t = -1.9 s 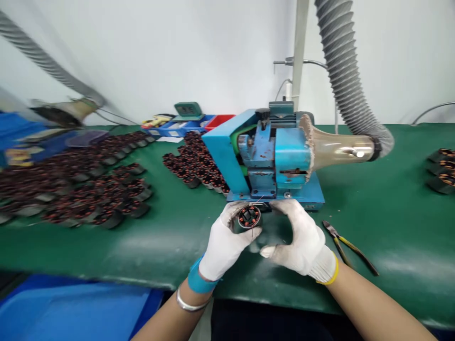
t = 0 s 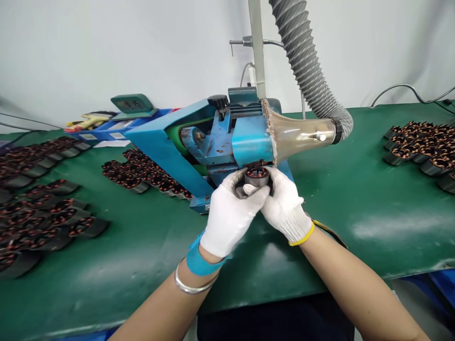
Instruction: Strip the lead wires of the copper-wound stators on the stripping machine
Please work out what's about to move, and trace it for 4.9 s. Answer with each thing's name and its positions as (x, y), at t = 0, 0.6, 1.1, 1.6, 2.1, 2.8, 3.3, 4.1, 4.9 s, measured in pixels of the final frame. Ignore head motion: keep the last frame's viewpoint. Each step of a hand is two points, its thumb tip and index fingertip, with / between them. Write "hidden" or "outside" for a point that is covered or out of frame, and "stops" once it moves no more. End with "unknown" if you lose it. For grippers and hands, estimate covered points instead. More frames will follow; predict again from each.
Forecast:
copper-wound stator: (256, 178) (246, 206) (245, 200) (252, 201) (248, 198) (252, 180) (255, 179) (247, 195) (252, 180)
left hand: (268, 188)/(256, 171) (245, 219)/(250, 191) (254, 211)/(240, 188) (263, 213)/(249, 192) (264, 204)/(252, 186) (265, 186)/(253, 171) (268, 187)/(256, 170) (262, 201)/(242, 182) (264, 191)/(249, 170)
right hand: (244, 185)/(253, 172) (241, 226)/(241, 187) (247, 203)/(246, 187) (267, 181)/(267, 185) (252, 193)/(253, 177) (248, 182)/(250, 174) (249, 182)/(252, 172) (281, 169)/(277, 178) (249, 190)/(254, 168)

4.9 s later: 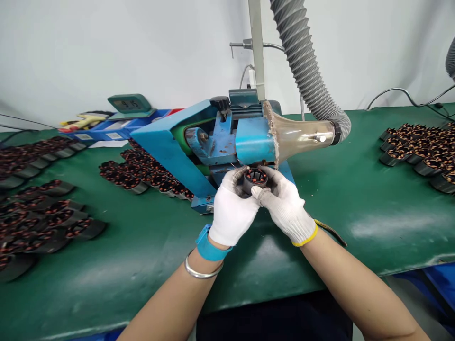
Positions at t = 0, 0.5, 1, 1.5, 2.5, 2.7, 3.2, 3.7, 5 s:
copper-wound stator: (255, 180) (259, 183) (179, 240) (78, 244) stops
copper-wound stator: hidden hidden hidden (180, 190) (249, 214) (256, 200) (263, 177) (263, 175) (261, 202)
left hand: (266, 191)/(251, 170) (269, 195)/(254, 173) (189, 242)/(173, 227) (185, 196)/(185, 187) (206, 180)/(204, 199) (248, 203)/(238, 186) (272, 182)/(265, 169) (269, 180)/(265, 169) (270, 213)/(264, 192)
right hand: (252, 189)/(256, 168) (256, 195)/(261, 172) (239, 247)/(233, 207) (242, 232)/(238, 207) (245, 228)/(241, 202) (245, 212)/(254, 187) (249, 184)/(266, 169) (252, 183)/(268, 169) (265, 184)/(261, 188)

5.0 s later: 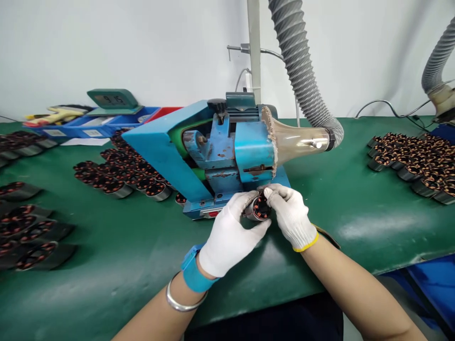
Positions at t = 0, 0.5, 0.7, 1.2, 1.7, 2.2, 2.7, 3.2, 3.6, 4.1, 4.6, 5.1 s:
copper-wound stator: (258, 207) (252, 195) (253, 186) (254, 183) (253, 202) (247, 200) (252, 183) (255, 189) (243, 206) (153, 234) (41, 269) (41, 269)
copper-wound stator: hidden hidden hidden hidden hidden hidden hidden hidden hidden hidden (105, 190) (221, 236)
left hand: (267, 218)/(261, 196) (268, 201)/(248, 185) (270, 192)/(253, 178) (271, 189)/(256, 175) (273, 209)/(255, 189) (266, 203)/(246, 184) (274, 189)/(254, 171) (267, 198)/(253, 176) (252, 216)/(240, 195) (106, 243)/(25, 236) (122, 185)/(111, 188) (227, 245)/(211, 222)
right hand: (263, 188)/(259, 192) (248, 205)/(255, 182) (249, 194)/(251, 177) (252, 194)/(254, 174) (260, 198)/(259, 190) (257, 194)/(257, 188) (262, 179)/(251, 175) (261, 189)/(257, 179) (249, 210)/(247, 195) (235, 241)/(230, 216) (236, 240)/(230, 222) (230, 250)/(227, 217)

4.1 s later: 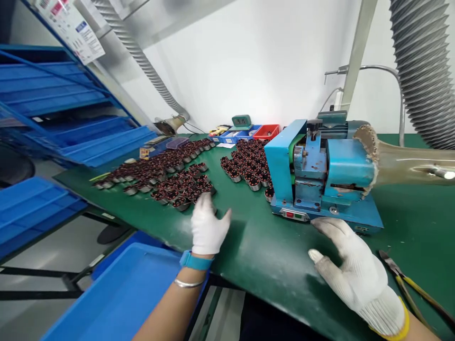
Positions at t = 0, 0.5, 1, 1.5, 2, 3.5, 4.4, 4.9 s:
copper-wound stator: (253, 213) (207, 209) stops
copper-wound stator: hidden (232, 175) (301, 237) (312, 227) (338, 202) (334, 212) (333, 222) (332, 213)
left hand: (230, 207)/(209, 190) (239, 174)/(234, 175) (303, 248)/(296, 221) (320, 237)/(309, 214) (352, 214)/(335, 192) (344, 239)/(337, 197) (343, 232)/(330, 210) (355, 226)/(333, 197)
right hand: (315, 249)/(313, 223) (313, 248)/(309, 229) (308, 254)/(308, 222) (365, 212)/(356, 214) (331, 207)/(338, 192) (326, 234)/(337, 199) (348, 213)/(342, 216) (327, 227)/(331, 205)

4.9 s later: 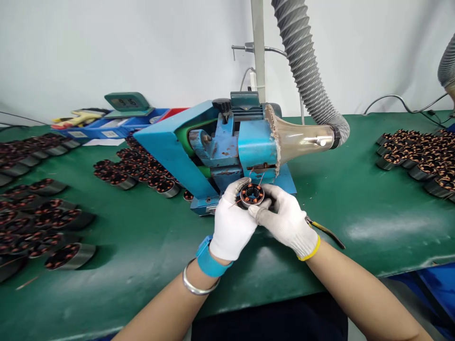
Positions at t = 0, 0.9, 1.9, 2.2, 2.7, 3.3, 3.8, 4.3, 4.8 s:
copper-wound stator: (252, 196) (260, 182) (261, 207) (257, 184) (259, 193) (252, 198) (246, 196) (257, 199) (258, 184)
left hand: (270, 201)/(251, 181) (269, 189)/(262, 177) (272, 216)/(264, 194) (274, 194)/(260, 176) (270, 202)/(258, 179) (265, 207)/(252, 181) (259, 202)/(243, 183) (268, 206)/(252, 188) (265, 192)/(253, 175)
right hand: (247, 211)/(252, 189) (263, 185)/(258, 184) (286, 174)/(282, 176) (256, 194)/(258, 177) (256, 201)/(260, 182) (257, 211)/(257, 184) (287, 178)/(282, 175) (279, 175)/(281, 174) (255, 189)/(255, 174)

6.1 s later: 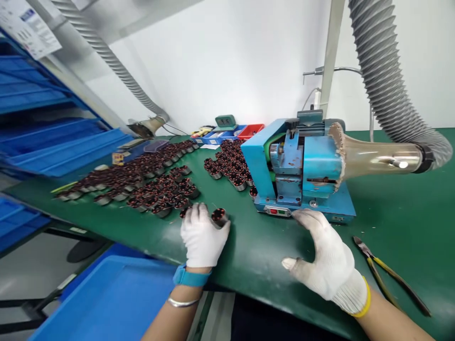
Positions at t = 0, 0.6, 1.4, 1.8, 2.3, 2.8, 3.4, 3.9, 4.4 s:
copper-wound stator: (219, 217) (202, 199) stops
copper-wound stator: hidden (238, 195) (317, 202) (315, 196) (311, 207) (302, 215) (300, 220) (310, 208) (317, 192)
left hand: (229, 219)/(210, 205) (244, 199)/(241, 199) (325, 221)/(313, 193) (317, 209)/(307, 187) (318, 221)/(309, 194) (307, 224)/(300, 202) (310, 224)/(298, 206) (321, 219)/(308, 194) (327, 203)/(314, 188)
right hand: (290, 255)/(294, 216) (287, 247)/(286, 219) (314, 209)/(312, 192) (313, 203)/(310, 187) (311, 218)/(311, 192) (306, 221)/(305, 204) (333, 198)/(331, 206) (311, 212)/(312, 197) (323, 194)/(319, 183)

